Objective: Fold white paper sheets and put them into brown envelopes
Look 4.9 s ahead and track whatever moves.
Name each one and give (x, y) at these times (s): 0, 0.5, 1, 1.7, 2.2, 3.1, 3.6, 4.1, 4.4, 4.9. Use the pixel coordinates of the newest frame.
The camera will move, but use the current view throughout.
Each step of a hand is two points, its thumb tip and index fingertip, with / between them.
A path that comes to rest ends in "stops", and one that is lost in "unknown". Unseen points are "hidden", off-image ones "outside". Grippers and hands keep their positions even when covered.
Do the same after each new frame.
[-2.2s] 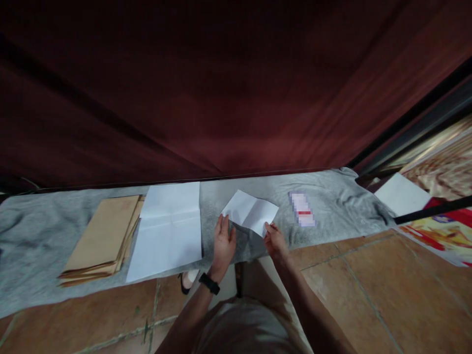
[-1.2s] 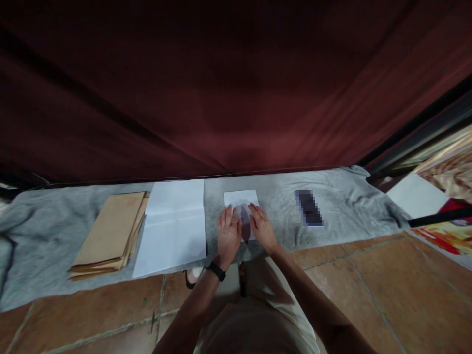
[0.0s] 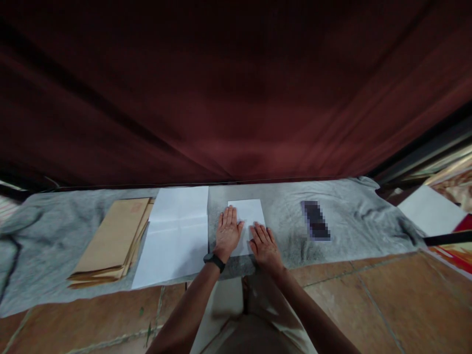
left hand: (242, 222)/(237, 208) (241, 259)/(243, 243) (237, 256)/(248, 243) (234, 256)/(239, 248) (233, 243)/(234, 244) (232, 229)/(233, 232) (231, 229)/(233, 231) (233, 224)/(234, 226) (234, 229)/(234, 223) (234, 227)/(233, 222)
right hand: (252, 243)/(249, 228) (257, 254)/(253, 237) (257, 256)/(252, 239) (267, 249)/(262, 247) (268, 246)/(265, 243) (268, 232)/(268, 237) (268, 229)/(267, 235) (267, 225)/(268, 231) (267, 224)/(268, 230) (265, 222)/(268, 227)

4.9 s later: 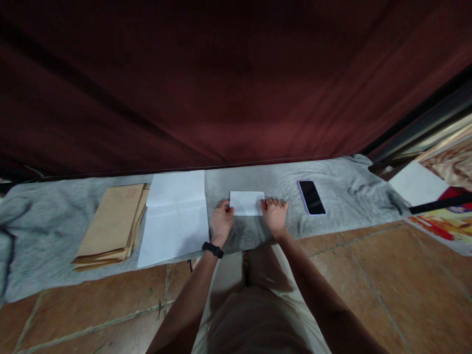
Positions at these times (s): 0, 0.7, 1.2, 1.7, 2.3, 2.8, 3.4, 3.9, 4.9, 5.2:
left hand: (232, 209)/(231, 204) (231, 208)/(231, 204) (242, 219)/(242, 208) (244, 225)/(235, 210) (234, 215)/(235, 206) unknown
right hand: (262, 202)/(265, 206) (244, 215)/(244, 203) (246, 215)/(244, 203) (252, 214)/(253, 201) (243, 223)/(242, 210) (247, 218)/(243, 207) (256, 217)/(248, 218) (248, 222)/(245, 210) (250, 216)/(252, 203) (252, 217)/(253, 204)

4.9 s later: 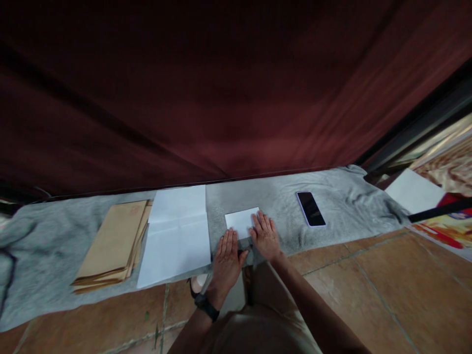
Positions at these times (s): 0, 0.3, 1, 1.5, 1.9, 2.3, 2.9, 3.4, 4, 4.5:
folded white paper sheet: (243, 222) (243, 221) (243, 223) (242, 224) (241, 224) (242, 225) (245, 222) (245, 222) (255, 226) (249, 227)
left hand: (244, 251)/(236, 233) (249, 234)/(245, 219) (238, 236)/(233, 221) (238, 236)/(233, 221) (242, 240)/(239, 224) (247, 251)/(238, 233) (244, 255)/(236, 237) (243, 255)/(235, 237) (244, 232)/(247, 230) (235, 229)/(235, 222)

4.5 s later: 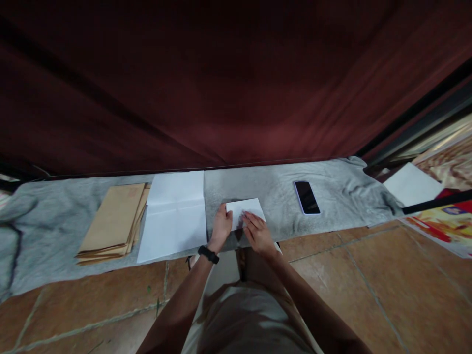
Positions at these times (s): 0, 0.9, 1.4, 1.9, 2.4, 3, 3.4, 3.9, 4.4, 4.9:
left hand: (231, 213)/(232, 207) (241, 246)/(236, 228) (243, 245)/(240, 230) (244, 246)/(240, 230) (240, 226)/(238, 213) (238, 223)/(235, 208) (238, 225)/(233, 211) (229, 227)/(228, 212) (242, 231)/(239, 217) (248, 234)/(247, 218)
right hand: (245, 230)/(241, 219) (250, 236)/(246, 222) (241, 232)/(236, 221) (229, 219)/(225, 208) (246, 220)/(243, 209) (253, 218)/(252, 204) (250, 219)/(250, 206) (259, 218)/(260, 206) (260, 211)/(260, 209) (266, 207)/(264, 207)

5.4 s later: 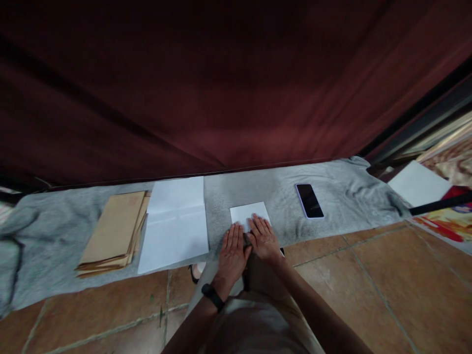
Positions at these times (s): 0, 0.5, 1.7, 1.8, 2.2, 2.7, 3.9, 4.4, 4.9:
left hand: (247, 246)/(242, 228) (245, 230)/(240, 213) (242, 226)/(236, 210) (241, 226)/(236, 211) (236, 224)/(236, 214) (242, 221)/(238, 213) (236, 230)/(233, 213) (234, 219)/(226, 205) (235, 226)/(231, 213)
right hand: (250, 235)/(249, 221) (255, 236)/(255, 220) (266, 238)/(266, 223) (266, 238)/(267, 222) (257, 239)/(256, 224) (256, 235)/(253, 220) (267, 225)/(268, 226) (264, 225)/(265, 226) (265, 222)/(265, 223)

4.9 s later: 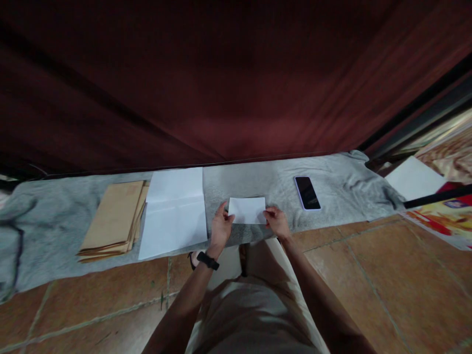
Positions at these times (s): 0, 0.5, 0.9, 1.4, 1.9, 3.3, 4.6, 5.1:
left hand: (233, 216)/(229, 203) (248, 231)/(249, 219) (246, 242)/(241, 225) (247, 224)/(246, 210) (242, 218)/(239, 204) (238, 209)/(243, 204) (243, 240)/(237, 224) (229, 233)/(235, 221)
right hand: (262, 212)/(263, 214) (247, 241)/(242, 225) (258, 236)/(254, 222) (256, 223)/(254, 211) (256, 213)/(255, 202) (245, 225)/(239, 216) (257, 228)/(253, 216) (263, 209)/(260, 203)

